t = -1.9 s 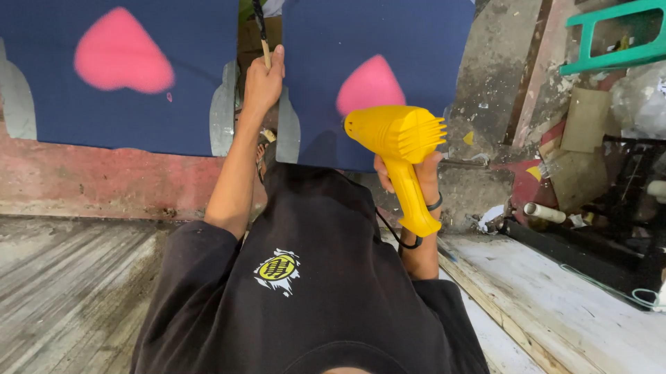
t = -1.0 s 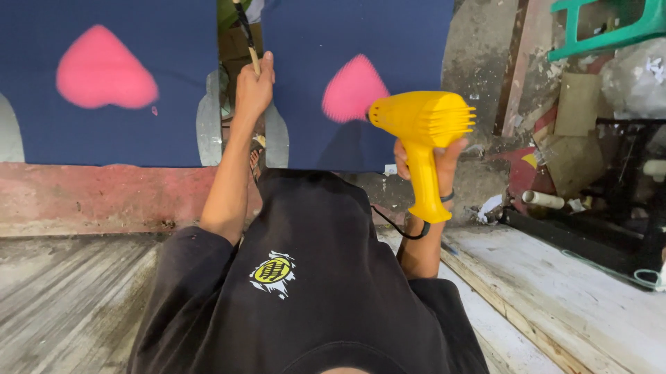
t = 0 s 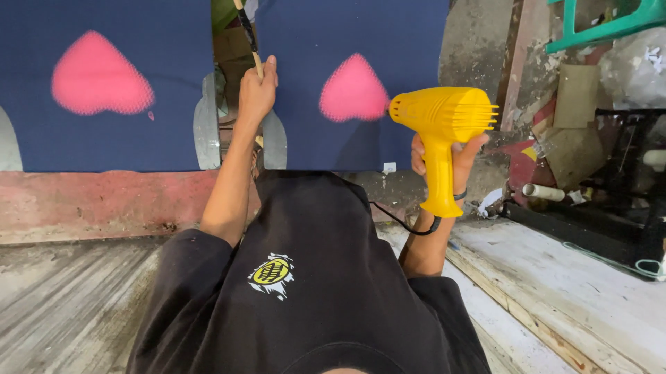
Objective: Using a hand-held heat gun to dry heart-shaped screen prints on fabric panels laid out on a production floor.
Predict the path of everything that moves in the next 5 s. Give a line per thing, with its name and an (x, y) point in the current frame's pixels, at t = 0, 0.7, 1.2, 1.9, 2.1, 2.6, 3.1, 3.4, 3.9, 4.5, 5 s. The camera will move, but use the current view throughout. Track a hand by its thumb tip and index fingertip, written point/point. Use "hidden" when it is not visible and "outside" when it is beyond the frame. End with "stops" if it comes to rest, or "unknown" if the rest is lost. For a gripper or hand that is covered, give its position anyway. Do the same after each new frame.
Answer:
yellow heat gun: (441, 125) (382, 102) (419, 108) (407, 96) (383, 90) (427, 103) (419, 93) (386, 82) (438, 91) (400, 71) (441, 82)
right hand: (486, 140)/(420, 129) (427, 110)/(363, 117) (463, 118)/(399, 118) (451, 106)/(386, 109) (435, 99)/(371, 107) (470, 113)/(404, 109) (465, 104)/(401, 117) (433, 88)/(366, 98) (486, 106)/(420, 82) (449, 76)/(376, 71) (489, 93)/(418, 79)

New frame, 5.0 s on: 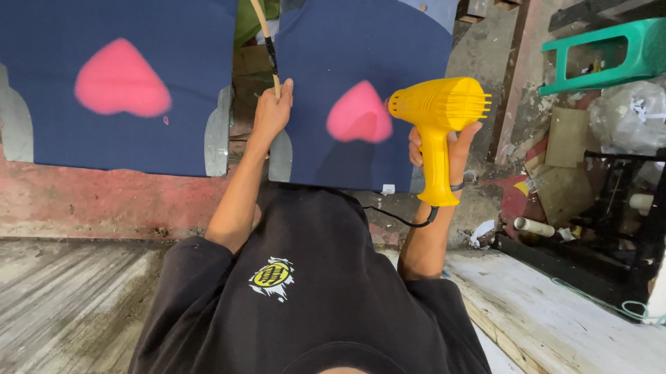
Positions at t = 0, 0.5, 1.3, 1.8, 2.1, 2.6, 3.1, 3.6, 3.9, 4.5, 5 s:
yellow heat gun: (437, 114) (401, 92) (436, 146) (393, 156) (367, 135) (407, 81) (430, 104) (434, 148) (407, 157) (418, 141) (392, 126)
wooden stick with black tape: (274, 64) (269, 66) (266, 67) (261, 72) (258, 74) (256, 70) (262, 70) (261, 73) (261, 74) stops
left hand: (289, 81)/(289, 109) (284, 82)/(285, 109) (281, 77)/(279, 106) (275, 83)/(275, 111) (271, 87)/(269, 116) (271, 89)/(274, 116) (278, 86)/(280, 113) (276, 81)/(275, 111) (276, 84)/(274, 113) (272, 89)/(271, 117) (271, 86)/(271, 116)
right hand: (481, 128)/(416, 110) (444, 100)/(377, 94) (475, 161)/(417, 148) (430, 168)/(375, 171) (402, 141)/(351, 149) (449, 89)/(386, 77) (472, 119)/(415, 98) (473, 164)/(415, 151) (445, 171)/(388, 162) (459, 156)/(399, 149) (434, 139)/(375, 139)

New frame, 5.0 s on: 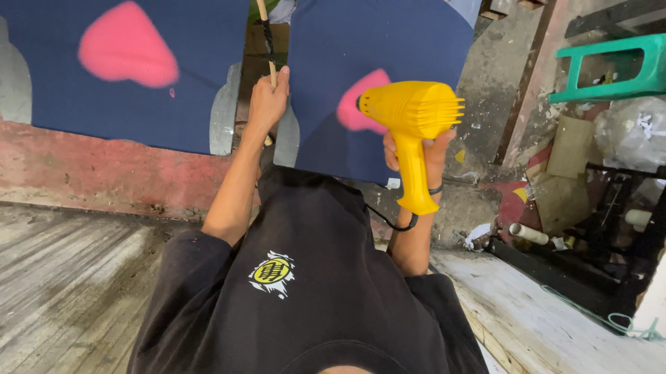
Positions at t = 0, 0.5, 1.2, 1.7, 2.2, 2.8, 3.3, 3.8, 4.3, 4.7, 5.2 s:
yellow heat gun: (409, 118) (438, 107) (448, 124) (386, 140) (181, 11) outside outside outside (147, 18) (97, 6) (153, 36)
wooden stick with black tape: (271, 55) (274, 53) (272, 57) (275, 55) (12, 53) outside outside outside outside outside outside
left hand: (285, 68)/(283, 98) (289, 70)/(289, 100) (286, 72)/(285, 101) (282, 107)/(277, 133) (29, 116)/(33, 147) outside outside outside outside outside outside
right hand: (452, 135)/(389, 130) (481, 124)/(421, 98) (491, 146)/(436, 114) (428, 156)/(375, 129) (242, 30)/outside outside outside (174, 1)/outside (181, 20)/(134, 14) outside/(91, 7) (185, 40)/(138, 31)

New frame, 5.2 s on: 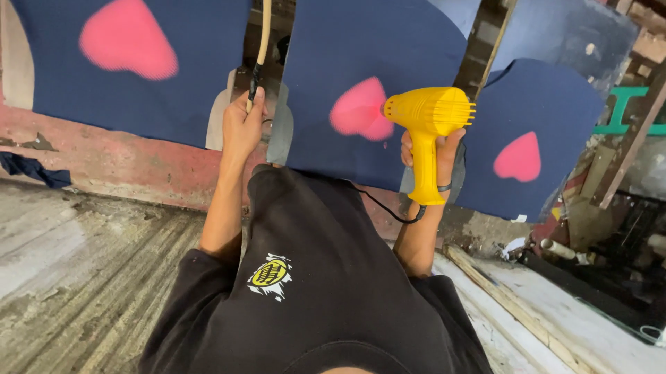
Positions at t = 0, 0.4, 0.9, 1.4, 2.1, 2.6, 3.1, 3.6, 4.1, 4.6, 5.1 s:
yellow heat gun: (428, 121) (415, 122) (385, 116) (430, 140) (380, 123) (413, 141) (423, 156) (372, 134) (417, 155) (410, 164) (371, 144)
wooden stick with black tape: (258, 66) (255, 69) (255, 76) (268, 66) (254, 75) (272, 69) (275, 64) (263, 73) (281, 65) (278, 64) (267, 68)
left hand: (259, 90)/(264, 119) (257, 93)/(262, 121) (259, 99)/(264, 127) (270, 91)/(273, 120) (256, 99)/(260, 127) (270, 96)/(271, 125) (274, 91)/(275, 120) (262, 99)/(266, 127) (280, 91)/(277, 120) (278, 91)/(277, 120) (269, 94)/(271, 122)
right hand: (465, 131)/(408, 112) (453, 133)/(396, 114) (429, 121)/(368, 111) (469, 156)/(414, 130) (418, 134)/(362, 116) (451, 156)/(396, 131) (461, 174)/(408, 148) (415, 144)/(356, 129) (454, 175)/(401, 145) (444, 182)/(396, 153) (410, 156)/(356, 140)

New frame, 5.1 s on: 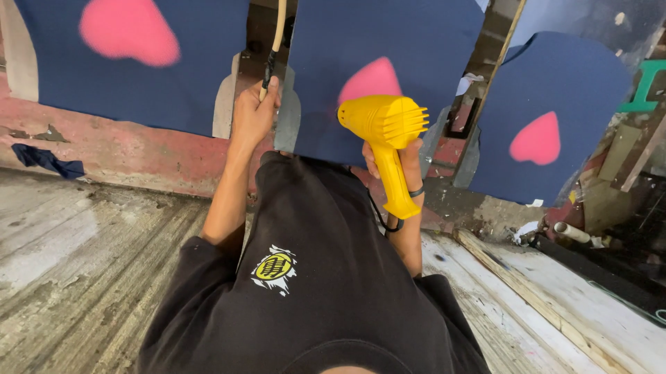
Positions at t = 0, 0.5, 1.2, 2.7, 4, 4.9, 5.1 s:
yellow heat gun: (383, 130) (450, 148) (386, 107) (407, 99) (435, 104) (427, 82) (443, 92)
wooden stick with black tape: (274, 53) (289, 49) (277, 56) (285, 52) (294, 40) stops
left hand: (276, 80)/(279, 110) (289, 75)/(290, 106) (276, 82)/(281, 111) (283, 78)/(286, 107) (292, 65)/(295, 97) stops
right hand: (423, 143)/(366, 126) (490, 170)/(438, 134) (433, 116)/(372, 102) (451, 110)/(389, 92) (475, 117)/(410, 102) (470, 92)/(403, 76) (487, 104)/(422, 83)

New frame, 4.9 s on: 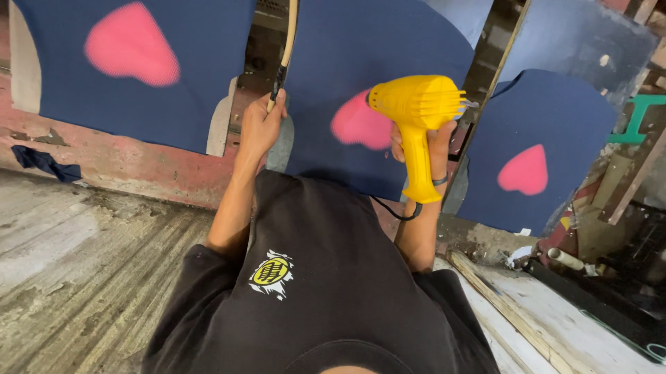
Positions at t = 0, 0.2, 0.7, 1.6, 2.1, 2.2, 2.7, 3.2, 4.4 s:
yellow heat gun: (416, 111) (431, 122) (417, 102) (413, 171) (255, 132) (209, 110) outside outside (151, 24)
wooden stick with black tape: (283, 68) (287, 65) (275, 71) (275, 90) outside outside outside outside outside
left hand: (280, 90)/(284, 120) (285, 90)/(286, 120) (273, 95)/(279, 124) (274, 115)/(275, 141) outside/(20, 131) outside outside outside outside
right hand: (456, 124)/(394, 104) (473, 136)/(412, 112) (461, 114)/(397, 94) (451, 189)/(399, 156) (301, 173)/(245, 121) (265, 150)/(203, 97) outside outside (175, 38)/(146, 17)

